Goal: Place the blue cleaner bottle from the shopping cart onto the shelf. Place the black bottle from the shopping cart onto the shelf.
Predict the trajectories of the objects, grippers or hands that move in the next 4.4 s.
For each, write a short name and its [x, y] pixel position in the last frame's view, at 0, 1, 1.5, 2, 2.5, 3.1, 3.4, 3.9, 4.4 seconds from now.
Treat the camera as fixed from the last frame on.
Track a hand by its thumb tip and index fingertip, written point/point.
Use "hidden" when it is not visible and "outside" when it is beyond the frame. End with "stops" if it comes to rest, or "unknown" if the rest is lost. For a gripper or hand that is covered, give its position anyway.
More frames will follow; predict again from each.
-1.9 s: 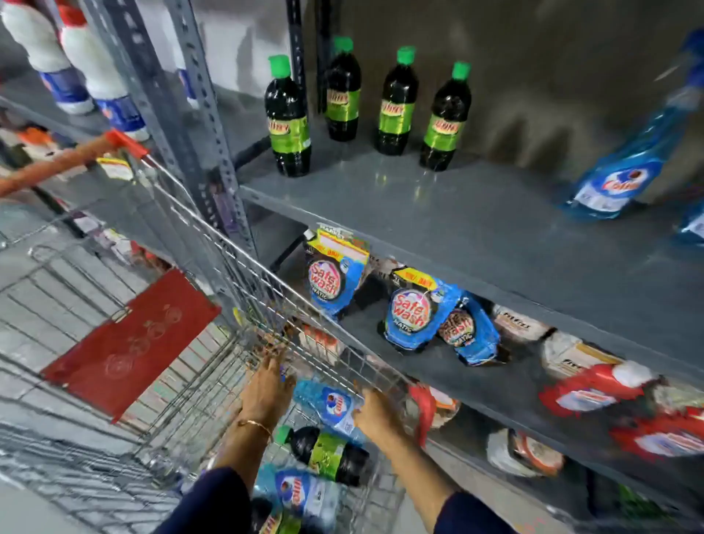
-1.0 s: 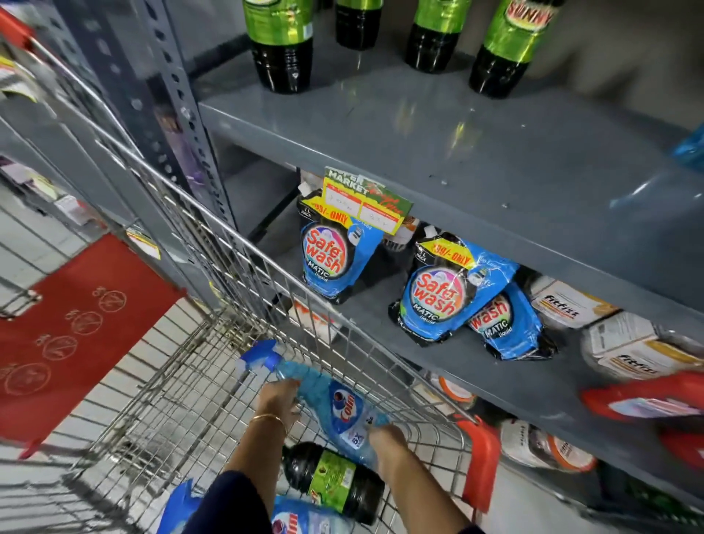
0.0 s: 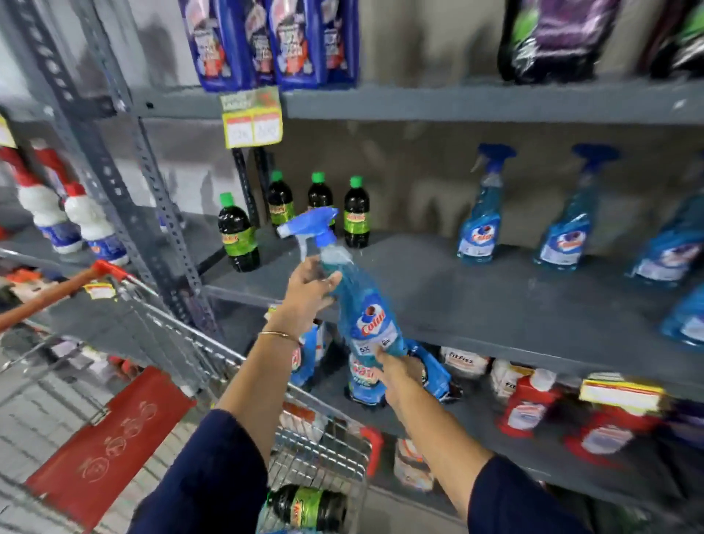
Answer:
blue Colin spray bottle: [357, 306] [605, 269] [617, 266] [605, 266] hidden hidden hidden hidden hidden
black bottle with green cap and label: [308, 508] [308, 508] [308, 508] [308, 508] [308, 508] [298, 505] [298, 506] [279, 458] [255, 333]
left hand: [337, 279]/[335, 268] [604, 248]/[596, 228] [617, 245]/[607, 225] [422, 288]/[418, 282] [240, 401]/[243, 410] [272, 492]/[269, 497] [276, 489]/[271, 497] [257, 438]/[256, 438] [246, 295]/[230, 295]
right hand: [372, 353]/[377, 359] [579, 316]/[598, 307] [573, 330]/[614, 311] [450, 367]/[448, 359] [296, 437]/[289, 433] [326, 501]/[316, 480] [325, 501]/[319, 478] [318, 468]/[300, 433] [263, 365]/[281, 321]

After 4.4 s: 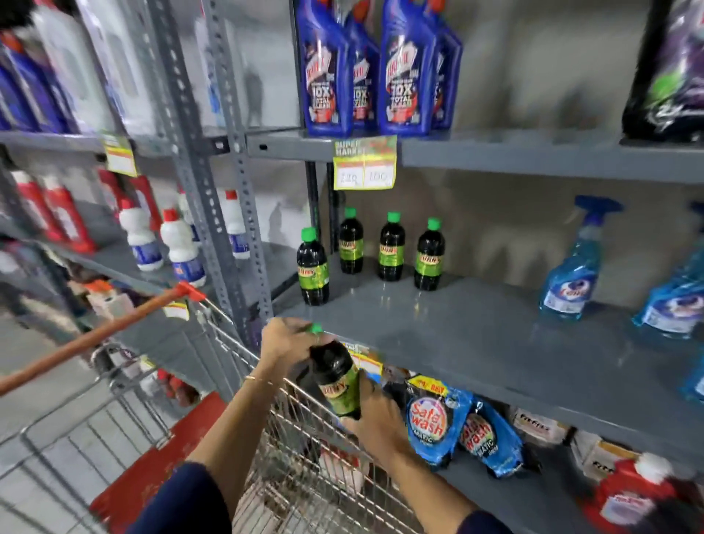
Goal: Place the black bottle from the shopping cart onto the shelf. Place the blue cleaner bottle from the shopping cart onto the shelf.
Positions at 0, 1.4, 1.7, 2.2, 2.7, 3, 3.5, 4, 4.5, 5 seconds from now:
black bottle with green cap and label: [336, 377] [369, 283] [375, 287] stops
blue Colin spray bottle: outside outside outside outside outside outside [319, 515] [409, 365] [541, 326] [581, 321]
left hand: [336, 337]/[319, 335] [383, 257]/[362, 237] [333, 305]/[318, 301] [287, 506]/[279, 528] outside outside [295, 468]/[286, 474] [406, 313]/[387, 334] [580, 290]/[549, 292] [633, 287]/[608, 271]
right hand: [343, 413]/[361, 367] [366, 314]/[388, 285] [365, 330]/[368, 313] outside/[321, 520] outside outside outside/[360, 508] [407, 446]/[446, 397] [523, 377]/[570, 363] [559, 357]/[608, 353]

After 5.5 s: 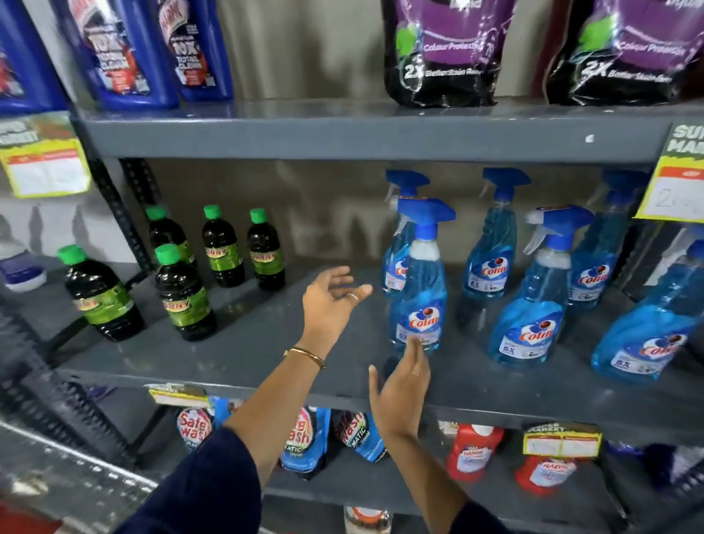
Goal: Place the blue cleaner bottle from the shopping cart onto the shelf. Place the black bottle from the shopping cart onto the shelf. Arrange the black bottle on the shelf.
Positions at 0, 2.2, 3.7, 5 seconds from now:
black bottle with green cap and label: hidden outside [245, 300] [250, 302]
left hand: [366, 289]/[346, 272] [106, 506]/[79, 532] [247, 271]/[233, 254] [210, 367]/[138, 361]
right hand: [372, 363]/[411, 335] outside/[149, 520] [238, 324]/[264, 298] [245, 342]/[262, 315]

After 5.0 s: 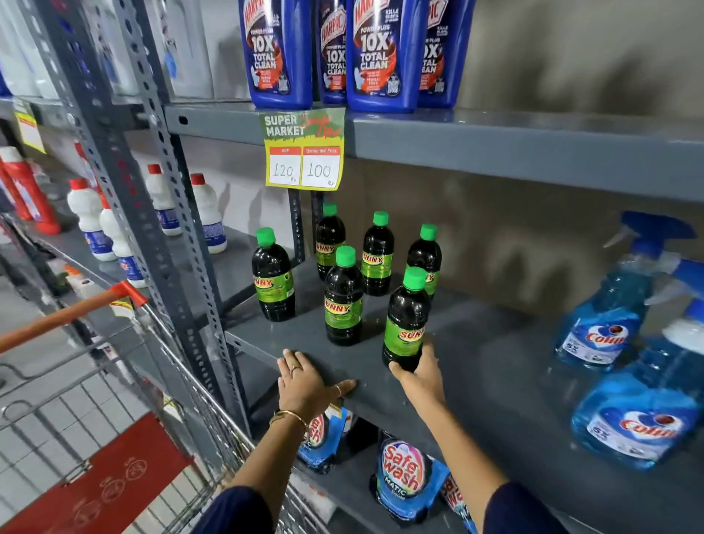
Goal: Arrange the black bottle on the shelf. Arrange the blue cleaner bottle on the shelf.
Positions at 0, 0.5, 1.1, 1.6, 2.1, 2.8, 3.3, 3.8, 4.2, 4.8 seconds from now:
black bottle with green cap and label: [343, 299] [343, 299] [343, 299] [343, 299] [330, 295] stops
black bottle with green cap and label: [406, 323] [400, 319] [401, 318] [401, 318] [401, 318] [400, 319] [396, 322] [385, 321] stops
left hand: [355, 378]/[291, 348] [355, 380]/[291, 347] [340, 374]/[291, 345] [328, 372]/[282, 338] [328, 372]/[284, 337] [331, 373]/[296, 344] [357, 386]/[313, 353] [356, 386]/[313, 354] [397, 427]/[365, 374] [557, 495]/[496, 418]
right hand: [391, 364]/[412, 340] [377, 355]/[413, 340] [374, 373]/[369, 369] [332, 340]/[366, 320] [318, 330]/[343, 320] [384, 361]/[404, 359] [376, 358]/[411, 338] [376, 370]/[412, 343] [471, 404]/[490, 393] [587, 439]/[694, 454]

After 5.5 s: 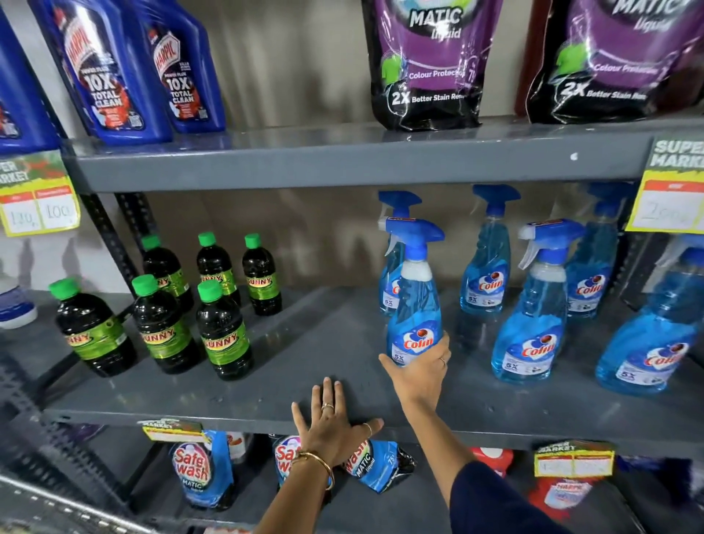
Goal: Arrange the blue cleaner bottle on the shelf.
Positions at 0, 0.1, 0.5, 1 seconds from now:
right hand: [380, 356]/[442, 335] [374, 349]/[440, 333] [375, 362]/[436, 337] [374, 370]/[444, 337]

